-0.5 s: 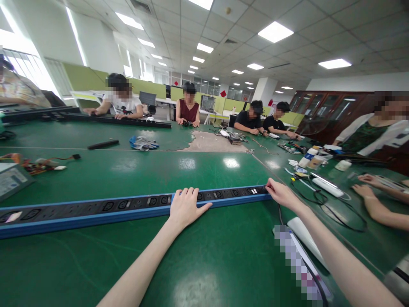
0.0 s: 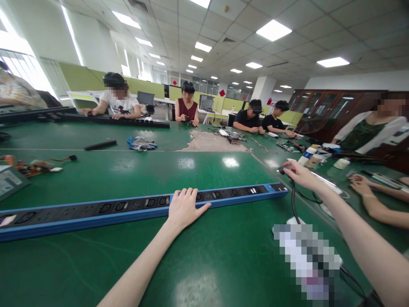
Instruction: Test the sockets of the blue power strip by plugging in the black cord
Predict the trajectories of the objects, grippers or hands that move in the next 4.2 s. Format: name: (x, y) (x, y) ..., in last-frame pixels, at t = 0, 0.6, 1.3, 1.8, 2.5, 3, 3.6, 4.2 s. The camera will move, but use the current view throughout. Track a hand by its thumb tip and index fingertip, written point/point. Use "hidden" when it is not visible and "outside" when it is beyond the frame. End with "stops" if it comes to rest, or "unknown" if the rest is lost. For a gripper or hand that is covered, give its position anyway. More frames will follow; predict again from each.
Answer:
black power cord with plug: (293, 203) (288, 214) (287, 213) (288, 215) (288, 213) (288, 212) (287, 213) (287, 216)
right hand: (286, 170)/(285, 166) (274, 187)/(274, 186) stops

